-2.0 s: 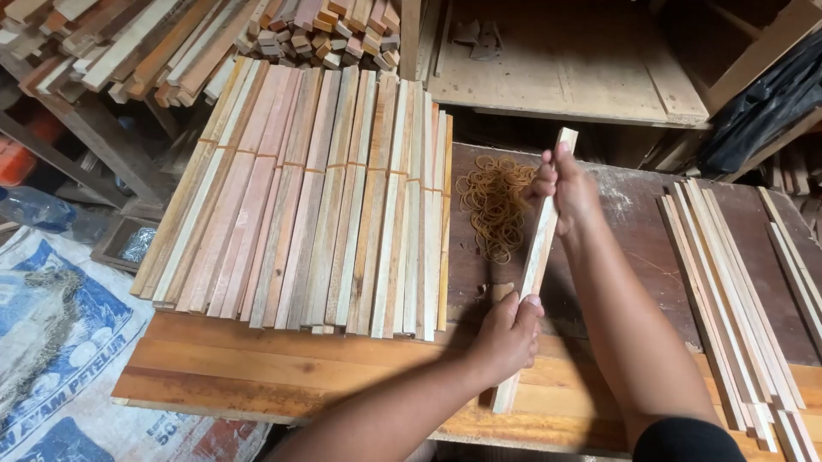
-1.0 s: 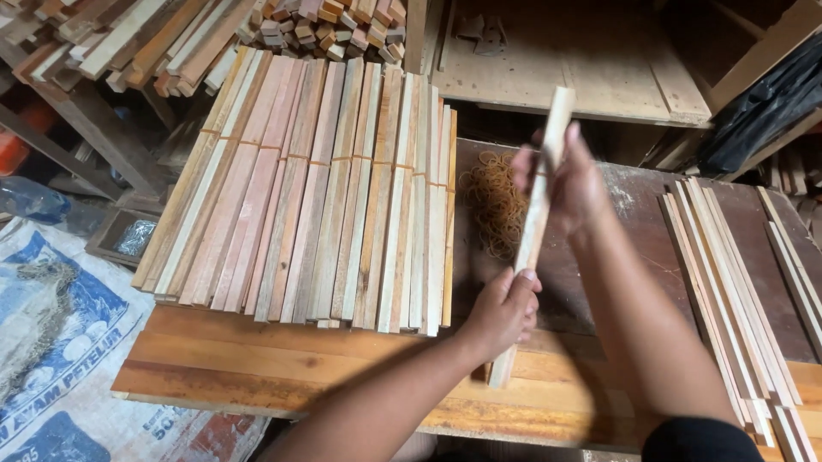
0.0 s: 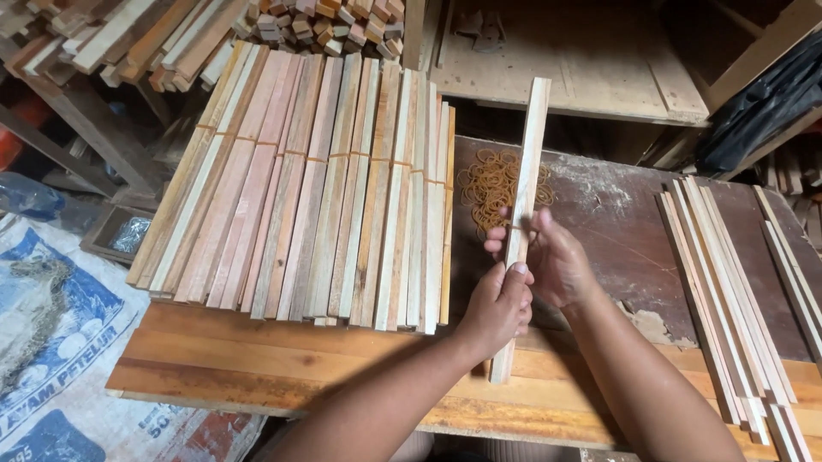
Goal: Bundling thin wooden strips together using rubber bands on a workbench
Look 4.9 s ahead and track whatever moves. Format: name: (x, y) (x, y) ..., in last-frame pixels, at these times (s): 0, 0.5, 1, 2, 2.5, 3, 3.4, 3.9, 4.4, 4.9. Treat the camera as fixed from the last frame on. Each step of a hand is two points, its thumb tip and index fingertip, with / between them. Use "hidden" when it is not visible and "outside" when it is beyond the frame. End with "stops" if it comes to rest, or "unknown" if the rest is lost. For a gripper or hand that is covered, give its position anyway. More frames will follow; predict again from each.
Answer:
bundle of pale wooden strips: (520, 231) (525, 234) (509, 197) (191, 155) stops
tan wooden strip: hidden hidden hidden hidden hidden hidden hidden (695, 287) (596, 249) (537, 244)
left hand: (522, 265)/(533, 284) (525, 270)/(538, 288) (507, 323)/(499, 339) (143, 275)/(127, 264) (159, 289)/(107, 276) (565, 359)/(560, 311) (586, 310)/(567, 274) (576, 312)/(566, 281) (585, 316)/(571, 290) (540, 272)/(544, 275)
right hand: (547, 209)/(503, 210) (525, 224)/(507, 217) (511, 148)/(511, 157) (195, 121)/(201, 118) (250, 101)/(258, 89) (595, 198)/(603, 191) (678, 269)/(707, 274) (688, 283)/(702, 290) (598, 241)/(594, 240) (694, 274)/(724, 287)

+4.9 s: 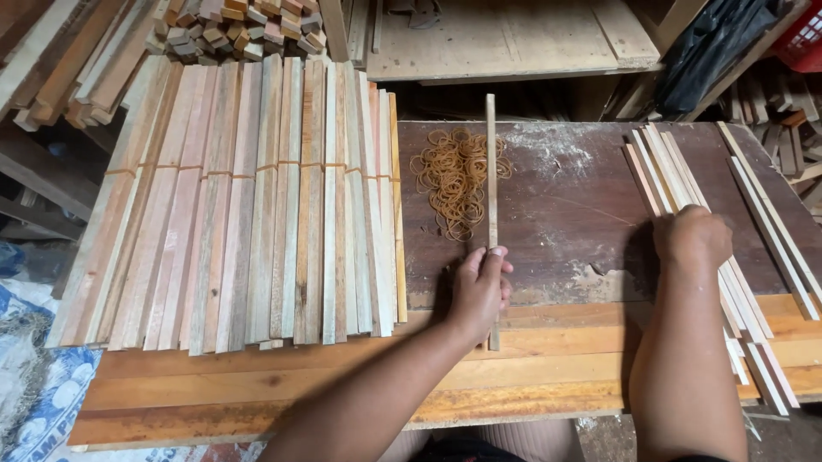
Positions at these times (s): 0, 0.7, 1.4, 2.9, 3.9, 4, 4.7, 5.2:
tan wooden strip: (492, 222) (499, 220) (514, 223) (514, 217) (483, 222) (493, 230) (493, 230) (522, 252)
cream wooden strip: (700, 237) (517, 216) (522, 223) (523, 217) (492, 222) (501, 230) (501, 229) (529, 255)
orange rubber band: hidden hidden hidden hidden (504, 185) (520, 181) (523, 181) (589, 152)
left hand: (498, 250)/(506, 252) (508, 249)/(510, 245) (516, 261)/(527, 265) (516, 259)/(526, 266) (495, 248)/(503, 251) (502, 254)/(510, 261) (501, 256)/(509, 263) (514, 274)/(518, 284)
right hand: (663, 222)/(695, 230) (514, 212)/(516, 212) (508, 211)/(508, 205) (507, 218)/(506, 207) (503, 186)/(499, 182) (526, 170)/(531, 164) (528, 168)/(525, 163) (598, 147)/(608, 130)

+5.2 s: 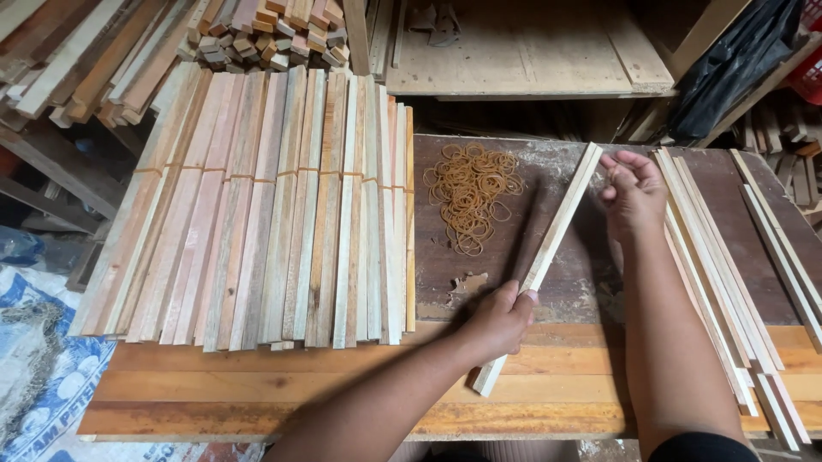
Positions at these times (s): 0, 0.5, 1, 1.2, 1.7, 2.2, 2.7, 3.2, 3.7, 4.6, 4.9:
tan wooden strip: (536, 268) (547, 282) (522, 253) (502, 233) (514, 236) (536, 252) (530, 246) (500, 225) (489, 221) (518, 215) (468, 224)
cream wooden strip: (542, 272) (553, 287) (530, 255) (511, 233) (522, 236) (544, 253) (538, 247) (509, 225) (497, 220) (528, 215) (479, 223)
orange rubber band: (605, 173) (628, 178) (563, 166) (525, 162) (527, 101) (557, 123) (548, 162) (503, 208) (492, 215) (523, 219) (472, 232)
left hand: (527, 290)/(530, 300) (543, 304)/(537, 322) (523, 281)/(529, 286) (511, 259)/(522, 266) (522, 270)/(531, 279) (540, 285)/(544, 301) (532, 280)/(543, 290) (509, 254)/(522, 263) (499, 245)/(511, 253) (524, 261)/(526, 275) (479, 295)/(487, 308)
right hand: (614, 169)/(625, 152) (620, 168)/(644, 143) (572, 170)/(583, 157) (593, 139)/(581, 136) (531, 76)/(560, 59) (541, 84)/(541, 78) (560, 95)/(532, 110) (488, 183)/(487, 198) (489, 210)/(477, 213) (524, 217)/(527, 219) (473, 171)/(462, 157)

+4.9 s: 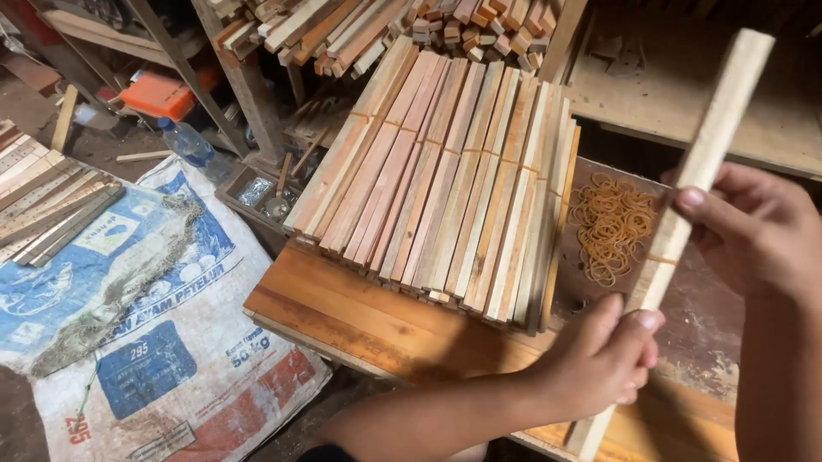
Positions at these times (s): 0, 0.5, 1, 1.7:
tan wooden strip: (660, 250) (397, 128) (375, 131) (363, 155)
cream wooden strip: (673, 253) (404, 131) (382, 134) (372, 158)
orange rubber band: (661, 259) (400, 126) (382, 117) hidden
left hand: (657, 320)/(656, 335) (338, 277)/(335, 262) (328, 242)/(315, 230) (333, 220)/(288, 191)
right hand: (681, 203)/(669, 186) (414, 81)/(434, 81) (387, 89)/(421, 73) (331, 127)/(345, 95)

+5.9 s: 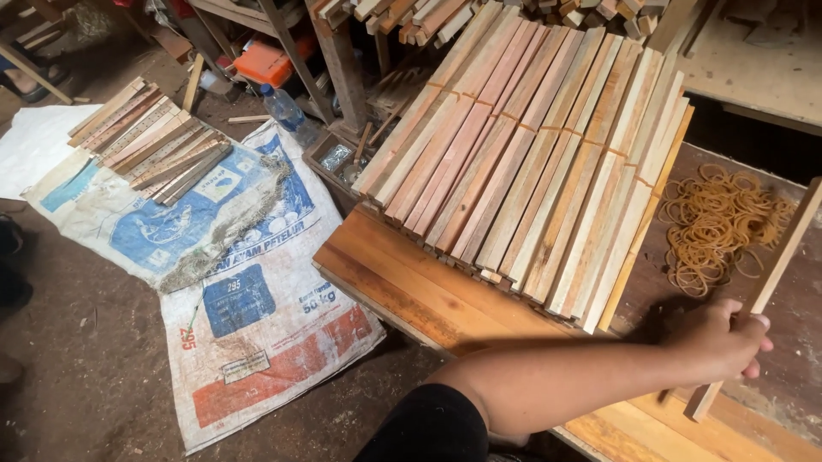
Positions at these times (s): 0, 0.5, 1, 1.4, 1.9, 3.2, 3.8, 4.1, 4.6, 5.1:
light brown wooden strip: (760, 298) (755, 295) (748, 293) (775, 313) (798, 326) (743, 256) (734, 241) (733, 257) (753, 279) (820, 357)
pinkish wooden strip: hidden hidden hidden (817, 333) (810, 338) (755, 259) (746, 243) (745, 259) (767, 284) outside
orange rubber band: hidden hidden hidden hidden hidden hidden hidden (775, 272) (799, 269) outside
left hand: (766, 325)/(745, 309) (759, 324)/(753, 323) (753, 320)/(755, 327) (771, 337)/(775, 340) (787, 354)/(796, 355) (745, 276)/(758, 282) (736, 275)/(751, 284) (736, 288)/(747, 298) (756, 312)/(761, 324) (795, 387)/(776, 387)

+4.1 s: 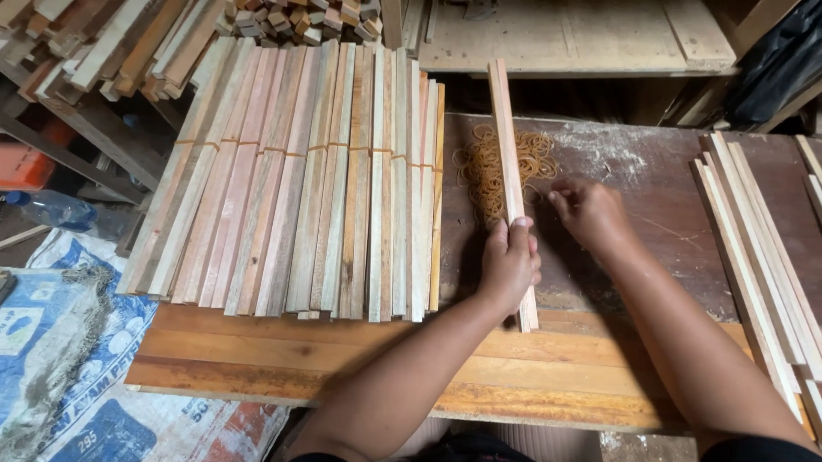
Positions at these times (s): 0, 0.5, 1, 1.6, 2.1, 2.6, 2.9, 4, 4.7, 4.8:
light brown wooden strip: (510, 196) (531, 207) (585, 249) (595, 270) (542, 301) (525, 281) (525, 278) (566, 303) stops
pinkish wooden strip: (518, 195) (540, 207) (591, 253) (601, 276) (550, 304) (534, 280) (534, 276) (575, 308) stops
orange rubber band: (550, 191) (561, 183) (680, 155) (669, 169) (585, 187) (530, 197) (524, 201) (619, 201) (623, 200) (609, 205)
left hand: (521, 220)/(533, 224) (541, 232)/(551, 238) (578, 280)/(574, 283) (592, 296)/(592, 289) (572, 259)/(578, 270) (521, 214)/(530, 235) (516, 211)/(530, 224) (595, 274)/(595, 289) (597, 272)/(600, 287) (593, 265)/(597, 278)
right hand: (547, 201)/(548, 192) (578, 175)/(578, 172) (683, 145)/(710, 133) (667, 154)/(666, 153) (579, 178)/(573, 165) (549, 196)/(545, 197) (575, 187)/(561, 176) (617, 146)/(621, 148) (633, 140)/(613, 140) (609, 150)/(593, 150)

